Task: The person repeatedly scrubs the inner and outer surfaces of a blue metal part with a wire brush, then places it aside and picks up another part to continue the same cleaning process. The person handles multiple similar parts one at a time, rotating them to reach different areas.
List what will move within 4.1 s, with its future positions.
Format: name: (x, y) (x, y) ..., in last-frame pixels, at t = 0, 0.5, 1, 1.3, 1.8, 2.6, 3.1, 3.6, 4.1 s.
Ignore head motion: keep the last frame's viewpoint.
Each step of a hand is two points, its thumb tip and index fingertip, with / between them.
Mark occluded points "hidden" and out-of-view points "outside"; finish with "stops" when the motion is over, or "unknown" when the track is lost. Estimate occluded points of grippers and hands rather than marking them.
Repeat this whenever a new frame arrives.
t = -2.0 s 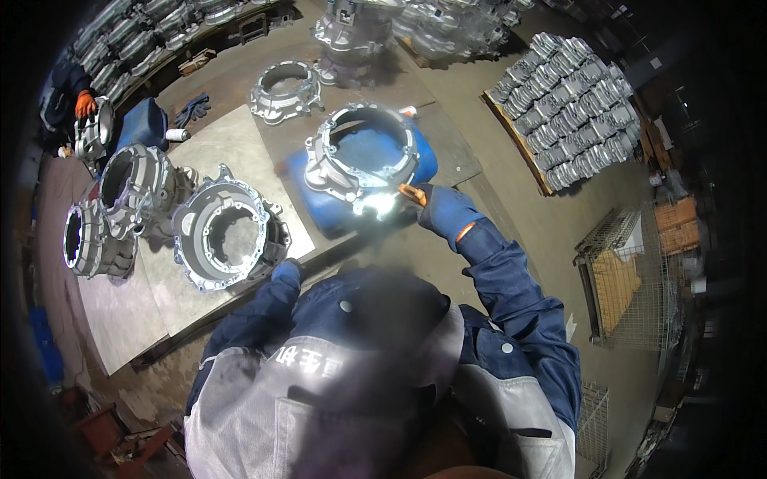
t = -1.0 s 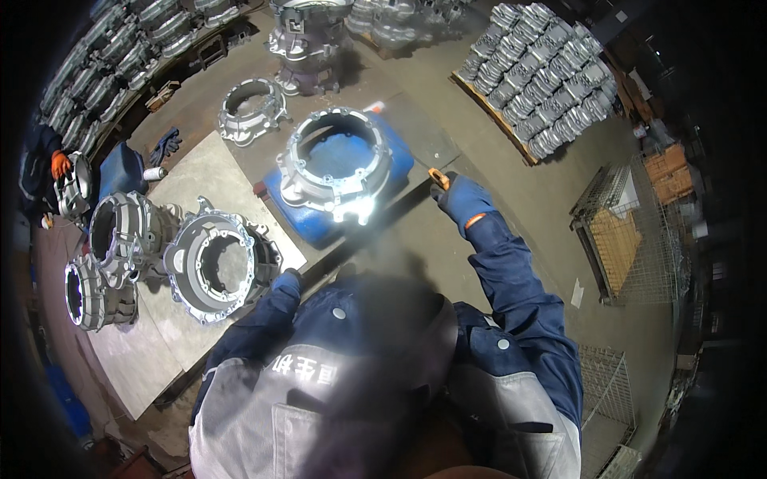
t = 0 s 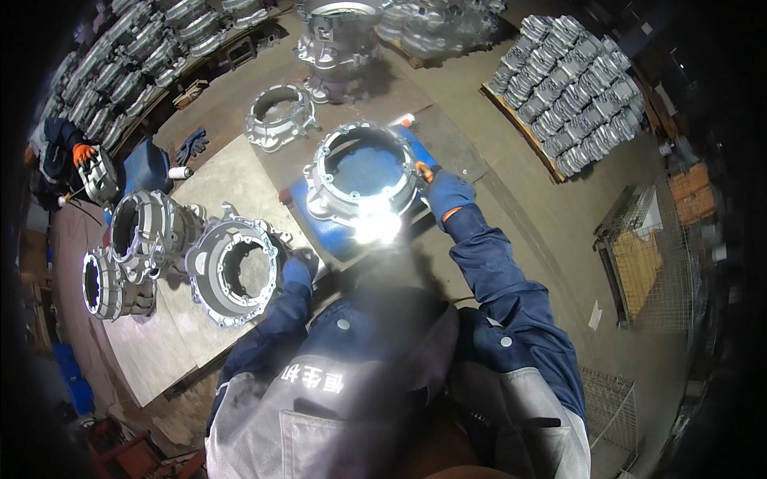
orange-handled metal file: (419, 166) (461, 265) (460, 280) (443, 264) (450, 259) (437, 249) (445, 271) (443, 266) (452, 284)
left hand: (314, 255)/(310, 252) (346, 202)/(347, 191) (382, 199)/(365, 191) (390, 213)/(377, 202) (389, 201)/(366, 190) (379, 199)/(363, 186) (383, 198)/(362, 188) (381, 206)/(364, 183) (366, 207)/(350, 190)
right hand: (422, 178)/(428, 169) (466, 282)/(471, 272) (458, 298)/(460, 294) (440, 273)/(449, 274) (440, 273)/(443, 275) (427, 263)/(429, 251) (433, 282)/(432, 276) (436, 283)/(441, 269) (444, 298)/(442, 287)

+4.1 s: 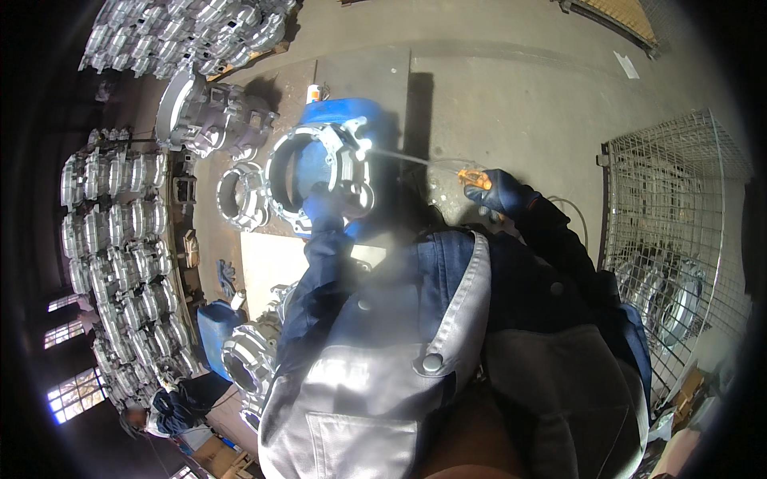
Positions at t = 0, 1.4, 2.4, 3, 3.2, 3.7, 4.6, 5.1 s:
orange-handled metal file: (460, 174) (462, 187) (468, 179) (461, 190) (455, 190) (465, 194) (320, 170) (392, 165)
left hand: (345, 188)/(324, 190) (342, 185)/(320, 189) (353, 182)/(338, 191) (348, 195)/(334, 195) (350, 194)/(335, 193) (326, 230)/(313, 226) (371, 257)/(370, 259) (278, 223)/(284, 216)
right hand: (465, 192)/(457, 183) (474, 195)/(466, 184) (475, 197)/(478, 189) (459, 208)/(457, 201) (458, 208)/(455, 197) (474, 212)/(475, 207) (335, 178)/(341, 161) (407, 176)/(410, 154)

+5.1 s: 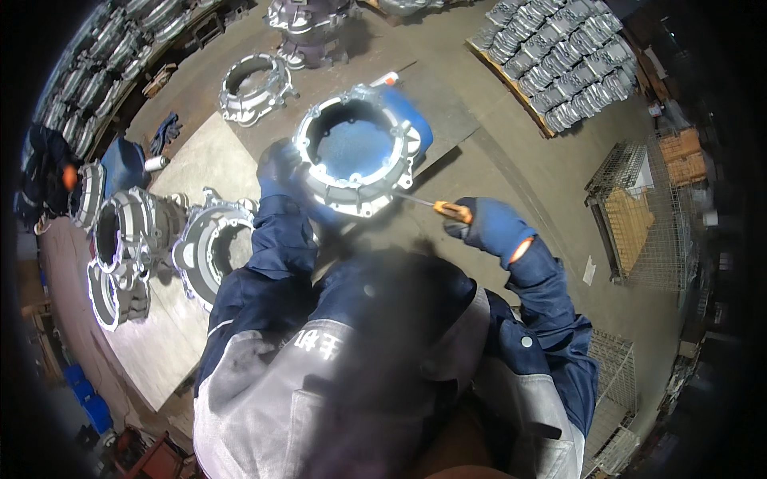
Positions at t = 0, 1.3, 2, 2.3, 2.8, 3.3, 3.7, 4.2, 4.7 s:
orange-handled metal file: (436, 206) (438, 223) (410, 179) (414, 148) (411, 162) (410, 207) (428, 173) (436, 167) (415, 221)
ring-shaped aluminum housing: (355, 150) (336, 152) (331, 136) (329, 137) (331, 144) stops
left hand: (278, 143)/(286, 142) (286, 121)/(287, 121) (310, 78)/(304, 63) (345, 96)/(334, 71) (332, 102)/(320, 69) (349, 101)/(335, 74) (348, 104)/(334, 75) (344, 94)/(333, 74) (344, 90)/(339, 76)
right hand: (443, 225)/(453, 212) (446, 232)/(438, 228) (404, 184)/(403, 178) (410, 165)/(406, 162) (402, 182)/(401, 184) (410, 220)/(414, 207) (423, 193)/(425, 185) (429, 188)/(424, 178) (418, 243)/(410, 222)

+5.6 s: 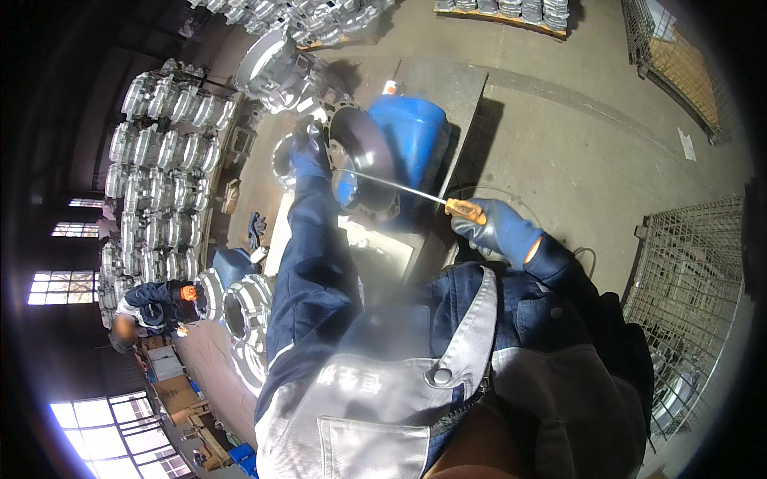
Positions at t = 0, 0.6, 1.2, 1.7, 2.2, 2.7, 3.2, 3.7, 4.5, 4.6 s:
orange-handled metal file: (447, 204) (448, 185) (448, 160) (423, 160) (435, 146) (435, 145) (437, 128) (423, 133) (423, 126) (427, 126)
left hand: (315, 125)/(311, 120) (312, 126)/(310, 120) (303, 125)/(309, 118) (314, 130)/(313, 123) (317, 131)/(314, 125) (315, 131)/(315, 126) (326, 129)/(318, 125) stops
right hand: (455, 216)/(450, 205) (454, 207)/(452, 196) (443, 185)/(441, 175) (430, 181)/(426, 170) (437, 171)/(434, 155) (438, 165)/(433, 150) (436, 148)/(436, 136) (427, 144)/(427, 139) stops

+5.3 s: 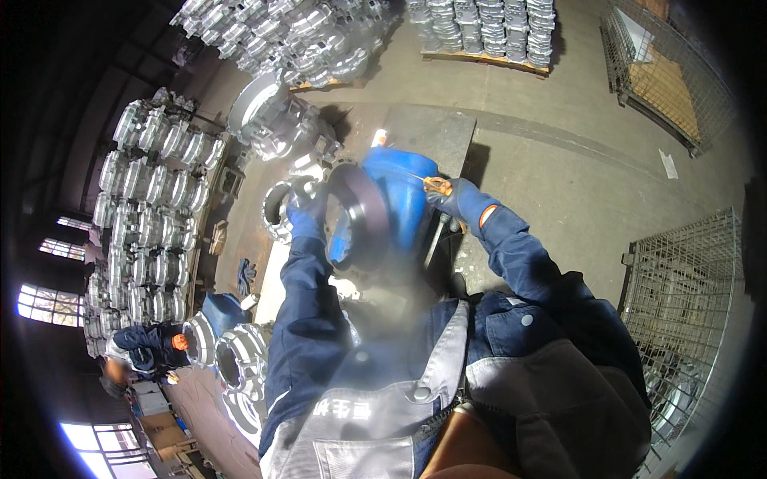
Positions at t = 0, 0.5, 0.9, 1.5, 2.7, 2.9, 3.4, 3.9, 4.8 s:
orange-handled metal file: (425, 181) (420, 186) (421, 184) (429, 191) (433, 200) (431, 204) (431, 205) (443, 223) (467, 286)
right hand: (422, 196)/(426, 195) (423, 199)/(425, 196) (418, 198)/(420, 195) (423, 199)/(427, 201) (426, 208)/(432, 207) (429, 210)/(432, 216) (427, 209)/(428, 207) (442, 236)/(446, 230) (473, 294)/(467, 287)

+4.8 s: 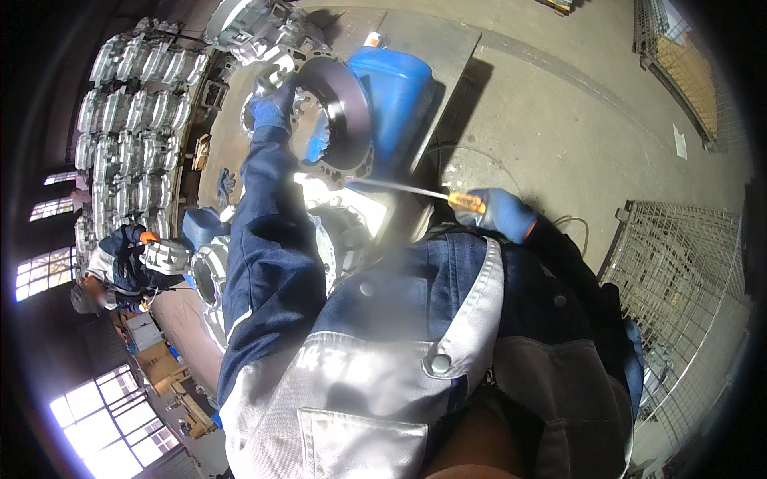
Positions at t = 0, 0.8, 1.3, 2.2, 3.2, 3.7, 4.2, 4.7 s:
orange-handled metal file: (451, 198) (428, 158) (437, 136) (440, 97) (426, 82) (416, 79) (419, 78) (412, 81)
left hand: (293, 74)/(277, 68) (286, 79)/(282, 74) (289, 79)/(289, 75) (287, 84)/(287, 78) (301, 83)/(289, 79) (299, 87)/(286, 77) stops
right hand: (457, 207)/(451, 200) (434, 177)/(428, 161) (442, 167)/(439, 154) (441, 125)/(440, 113) (420, 102)/(420, 95) (418, 94)/(418, 89) (412, 97)/(417, 93) (409, 94)/(415, 90)

